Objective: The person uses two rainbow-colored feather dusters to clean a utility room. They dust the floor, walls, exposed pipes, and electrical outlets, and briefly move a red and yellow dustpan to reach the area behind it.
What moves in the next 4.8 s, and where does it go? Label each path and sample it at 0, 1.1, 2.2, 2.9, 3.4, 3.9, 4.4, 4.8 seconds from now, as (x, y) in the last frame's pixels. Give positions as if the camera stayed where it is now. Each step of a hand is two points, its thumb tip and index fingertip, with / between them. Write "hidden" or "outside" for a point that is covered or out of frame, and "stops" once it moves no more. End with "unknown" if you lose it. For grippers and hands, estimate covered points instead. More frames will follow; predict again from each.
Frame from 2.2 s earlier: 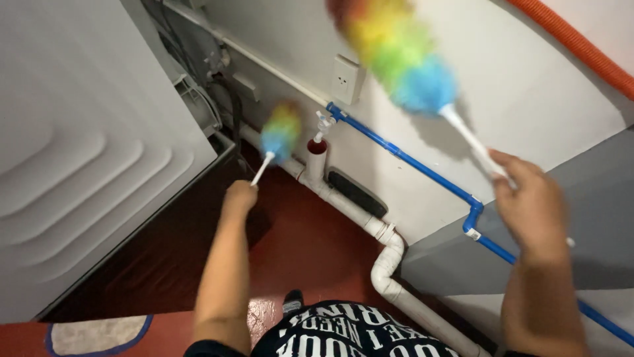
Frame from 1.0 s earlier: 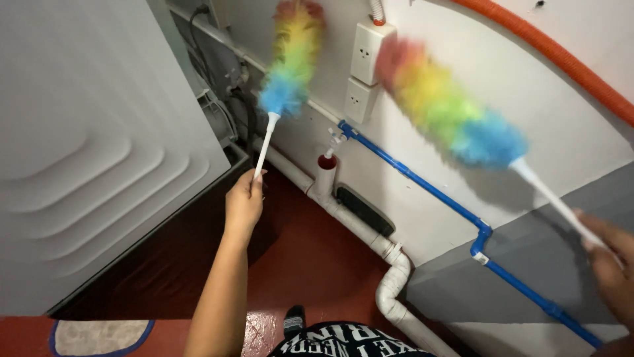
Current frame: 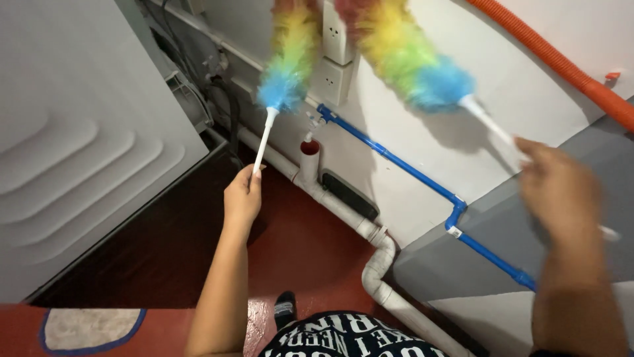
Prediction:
rainbow feather duster with white handle: (279, 89) (271, 22) (224, 71) (220, 62) (217, 58) (217, 53) (218, 59) (223, 70)
rainbow feather duster with white handle: (436, 81) outside outside outside outside outside outside outside
left hand: (257, 173)/(264, 167) (266, 115)/(271, 111) (224, 155)/(233, 151) (222, 140)/(228, 138) (219, 135)/(227, 133) (228, 130)/(234, 128) (233, 134)/(239, 131) (242, 139)/(246, 138)
right hand: (532, 168)/(519, 141) (479, 100)/(470, 72) (313, 5)/(306, 3) (324, 27)/(319, 25) (332, 39)/(325, 29) outside outside outside/(281, 3)

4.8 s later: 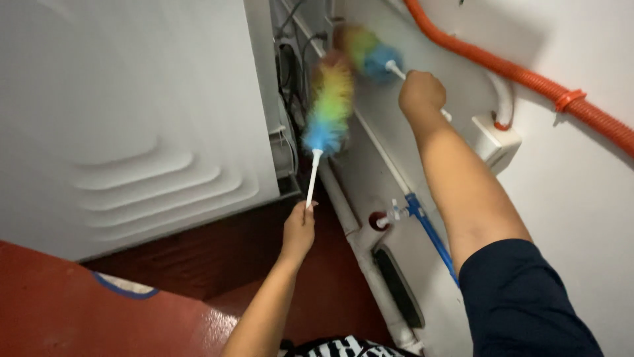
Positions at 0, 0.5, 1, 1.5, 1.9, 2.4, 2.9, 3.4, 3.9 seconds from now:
rainbow feather duster with white handle: (324, 134) (336, 180) (336, 193) (346, 212) (328, 205) (322, 187) (321, 185) (327, 200) (343, 209)
rainbow feather duster with white handle: (379, 60) (377, 121) (396, 152) (426, 221) (396, 168) (353, 113) (350, 128) (377, 146) (406, 181)
left hand: (309, 208)/(315, 205) (319, 240)/(324, 240) (316, 251)/(321, 250) (311, 263)/(318, 265) (300, 260)/(306, 260) (304, 250)/(308, 246) (307, 249)/(310, 246) (306, 256)/(312, 256) (311, 264)/(317, 262)
right hand: (417, 85)/(413, 86) (404, 137)/(403, 139) (427, 169)/(429, 171) (488, 284)/(476, 281) (429, 199)/(429, 201) (373, 141)/(374, 142) (380, 153)/(378, 146) (403, 168)/(403, 168) (470, 223)/(455, 212)

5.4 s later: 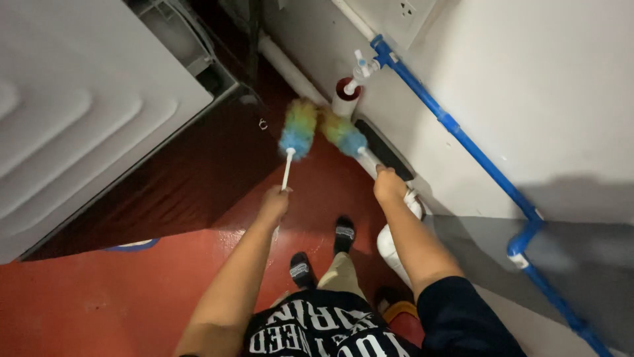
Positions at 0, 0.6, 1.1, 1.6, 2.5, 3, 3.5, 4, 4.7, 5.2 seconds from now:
rainbow feather duster with white handle: (294, 143) (302, 133) (294, 132) (287, 131) (282, 108) (278, 108) (280, 114) (287, 125) (311, 179) (314, 185)
rainbow feather duster with white handle: (352, 143) (343, 133) (326, 106) (312, 106) (294, 78) (320, 120) (289, 95) (308, 99) (347, 177) (396, 216)
left hand: (286, 192)/(292, 191) (298, 183)/(301, 183) (292, 187)/(294, 185) (289, 183)/(289, 182) (288, 157)/(287, 155) (287, 155)/(287, 153) (288, 162)/(290, 160) (294, 174)/(293, 171) (295, 218)/(294, 216) (296, 228)/(292, 225)
right hand: (384, 178)/(380, 169) (367, 165)/(363, 156) (346, 141)/(344, 138) (329, 142)/(328, 137) (305, 115)/(307, 111) (322, 168)/(324, 159) (305, 124)/(305, 122) (330, 133)/(329, 124) (358, 212)/(359, 207) (387, 254)/(392, 248)

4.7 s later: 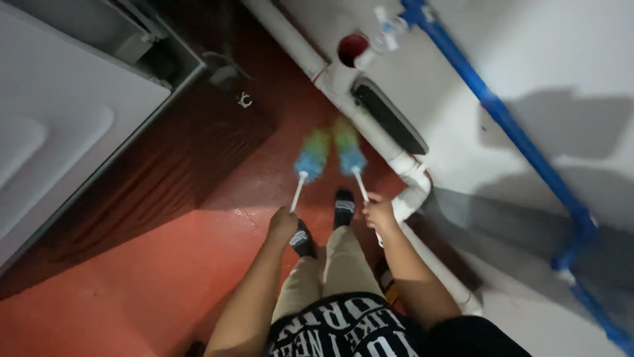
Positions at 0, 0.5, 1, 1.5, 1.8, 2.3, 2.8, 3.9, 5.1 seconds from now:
rainbow feather duster with white handle: (309, 166) (315, 180) (307, 177) (320, 171) (318, 152) (329, 154) (322, 157) (325, 167) (319, 171)
rainbow feather duster with white handle: (352, 160) (406, 201) (358, 144) (396, 203) (366, 147) (413, 201) (402, 186) (412, 231) (422, 210)
left hand: (294, 214)/(293, 208) (298, 234)/(292, 226) (289, 233)/(286, 227) (289, 221)/(293, 222) (289, 205)/(292, 203) (296, 211)/(299, 207) (289, 215)/(293, 210) (287, 220)/(290, 216) (281, 221)/(279, 214)
right hand: (365, 201)/(365, 194) (397, 243)/(401, 236) (352, 193)/(352, 186) (367, 216)/(367, 214) (356, 206)/(359, 192) (369, 225)/(377, 219) (383, 237)/(393, 224) (362, 238)/(373, 233) (427, 255)/(430, 251)

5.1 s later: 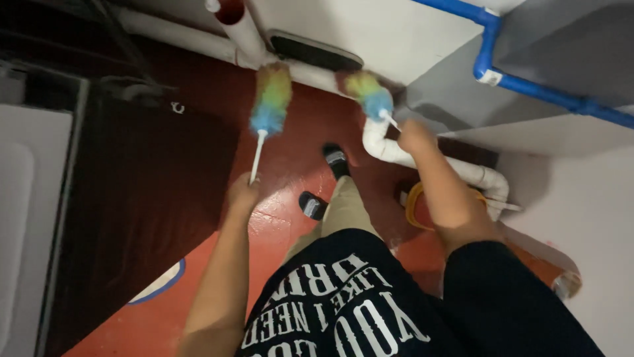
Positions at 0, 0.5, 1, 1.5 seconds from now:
rainbow feather duster with white handle: (266, 121) (269, 121) (262, 123) (235, 128)
rainbow feather duster with white handle: (374, 103) (383, 130) (396, 123) (350, 121)
left hand: (258, 179)/(256, 176) (261, 180)/(259, 176) (259, 181)/(259, 178) (245, 185)/(247, 182)
right hand: (400, 139)/(403, 135) (417, 149)/(418, 150) (418, 154)/(419, 150) (376, 140)/(373, 138)

